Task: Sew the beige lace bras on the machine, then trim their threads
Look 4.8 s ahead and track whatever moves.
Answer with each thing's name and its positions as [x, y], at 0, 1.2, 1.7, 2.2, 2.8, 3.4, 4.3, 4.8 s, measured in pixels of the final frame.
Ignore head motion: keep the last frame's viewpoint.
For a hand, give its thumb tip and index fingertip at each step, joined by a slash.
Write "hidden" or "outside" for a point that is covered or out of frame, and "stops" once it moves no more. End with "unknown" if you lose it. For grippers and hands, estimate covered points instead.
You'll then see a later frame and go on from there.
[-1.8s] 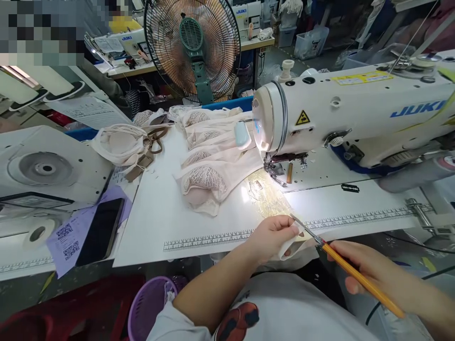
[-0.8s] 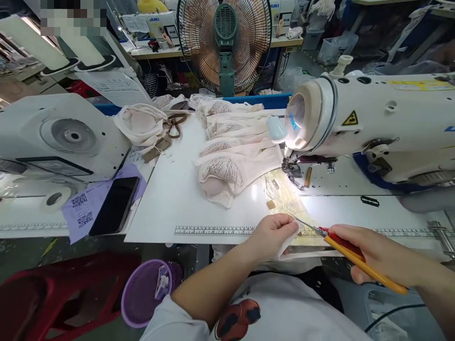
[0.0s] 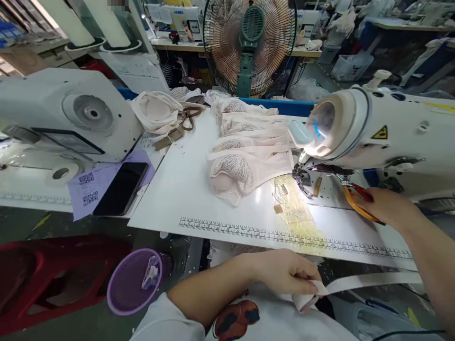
red and orange handled scissors: [356, 197] [345, 188] stops
white elastic strip: [328, 287] [361, 234] [359, 232] [324, 210] [322, 212] [320, 209] [312, 198] [315, 197]
wooden-handled awl: [317, 187] hidden [332, 207] [284, 196] [290, 194] [293, 193] [288, 192] [293, 195]
left hand: [316, 294]/[315, 301] [321, 201]/[323, 199] [315, 218]/[316, 212] [284, 194]/[269, 199] [292, 195]/[279, 198] [290, 194]/[280, 196] [283, 194]/[276, 196] [290, 195]/[280, 198]
right hand: [351, 193]/[369, 207] [358, 229]/[354, 244] [354, 230]/[349, 241] [323, 209]/[320, 218] [326, 217]/[324, 227] [322, 216]/[315, 220] [314, 202]/[316, 211] [316, 204]/[326, 212]

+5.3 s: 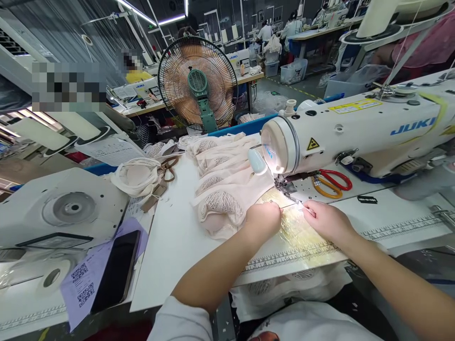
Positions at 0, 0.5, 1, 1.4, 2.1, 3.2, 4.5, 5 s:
wooden-handled awl: [282, 208] [279, 205] [280, 206] [282, 205] [274, 200] hidden [273, 194] [273, 194]
left hand: [278, 211]/[272, 216] [274, 209]/[269, 214] [275, 209]/[271, 214] [277, 209]/[272, 213] [268, 208]/[267, 209] unknown
right hand: [306, 211]/[314, 217] [302, 204]/[309, 212] [303, 205]/[308, 212] [302, 206]/[307, 211] stops

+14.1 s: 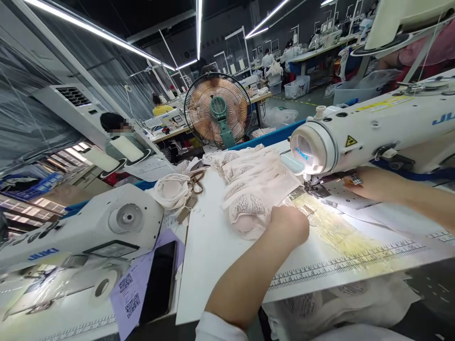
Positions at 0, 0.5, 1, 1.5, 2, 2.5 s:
beige lace bra: [334, 305] [334, 305] [365, 309] outside [310, 264] [271, 246]
left hand: [299, 231]/[299, 233] [428, 295]/[408, 298] outside/[347, 317] outside [251, 276]/[244, 273] [236, 275]/[232, 253]
right hand: [375, 182]/[359, 189] [404, 288]/[367, 261] outside/[442, 320] outside/[417, 332] [403, 285]/[410, 288] [365, 206]/[365, 205]

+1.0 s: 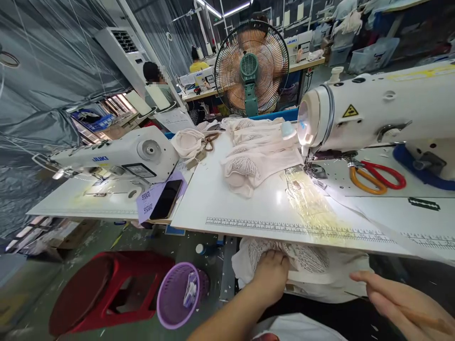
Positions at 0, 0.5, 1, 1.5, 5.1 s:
beige lace bra: [302, 263] [314, 298] [262, 211] [248, 201] [259, 203]
left hand: [287, 282]/[287, 265] [274, 279]/[270, 252] [214, 202]/[211, 200] [209, 206]/[213, 194] [418, 273]/[401, 242]
right hand: [368, 294]/[355, 284] [357, 304]/[325, 278] [331, 246]/[336, 250] [346, 191]/[348, 192] unknown

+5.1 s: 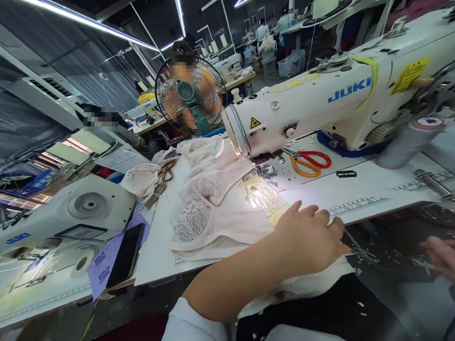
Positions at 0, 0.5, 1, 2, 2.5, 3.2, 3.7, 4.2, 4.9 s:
white elastic strip: [292, 195] [292, 195] [292, 195] [292, 195] [286, 192] [277, 188] [268, 187] stops
beige lace bra: [217, 229] [225, 231] [229, 240] [225, 215] [224, 214] [226, 213] [229, 215] [227, 208] [229, 208]
left hand: [351, 250]/[336, 222] [186, 231]/[181, 220] [242, 236]/[249, 225] [255, 205]/[256, 192] [257, 204]/[254, 191] [257, 205]/[258, 191] [259, 193]/[258, 183] [260, 188]/[258, 187] [261, 208]/[263, 207]

